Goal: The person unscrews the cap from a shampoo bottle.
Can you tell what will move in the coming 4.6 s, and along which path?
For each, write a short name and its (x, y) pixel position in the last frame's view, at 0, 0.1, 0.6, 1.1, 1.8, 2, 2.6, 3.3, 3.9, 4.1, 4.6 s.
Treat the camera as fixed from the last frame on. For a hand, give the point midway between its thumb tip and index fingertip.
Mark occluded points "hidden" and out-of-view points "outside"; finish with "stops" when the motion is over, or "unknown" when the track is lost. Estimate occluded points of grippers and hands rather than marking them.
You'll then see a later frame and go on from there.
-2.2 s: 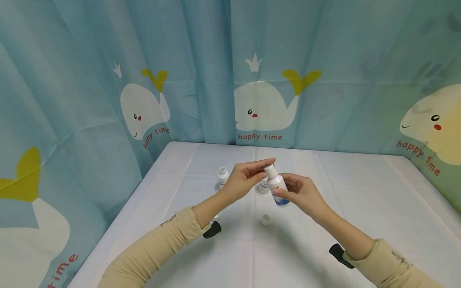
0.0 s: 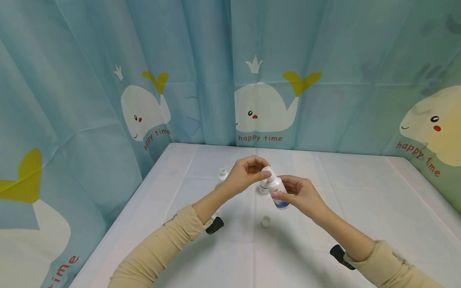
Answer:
white shampoo bottle with blue label: (277, 191) (277, 191) (279, 190) (279, 191) (281, 188) (282, 187) (285, 186) (292, 185) (298, 183) (300, 183) (303, 183)
white bottle cap: (269, 173) (269, 173) (270, 171) (271, 172) (271, 169) (268, 169) (264, 169) (268, 171) (273, 176) (275, 176) (282, 184)
left hand: (270, 172) (271, 171) (269, 164) (271, 170) (269, 170) (267, 171) (266, 171) (267, 173) (275, 176) (277, 178) (285, 187)
right hand: (273, 188) (273, 188) (274, 186) (275, 186) (276, 184) (278, 182) (281, 181) (288, 181) (295, 180) (297, 180) (301, 181)

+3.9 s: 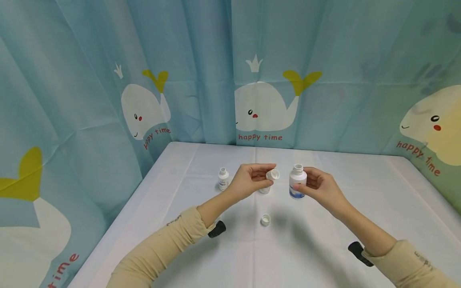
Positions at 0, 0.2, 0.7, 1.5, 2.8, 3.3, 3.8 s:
white shampoo bottle with blue label: (297, 182) (300, 182) (302, 182) (307, 184) stops
white bottle cap: (273, 175) (275, 175) (282, 183) (302, 204) (318, 225) stops
left hand: (275, 175) (277, 177) (285, 186) (304, 207) (320, 228) unknown
right hand: (295, 179) (297, 179) (301, 180) (306, 181) stops

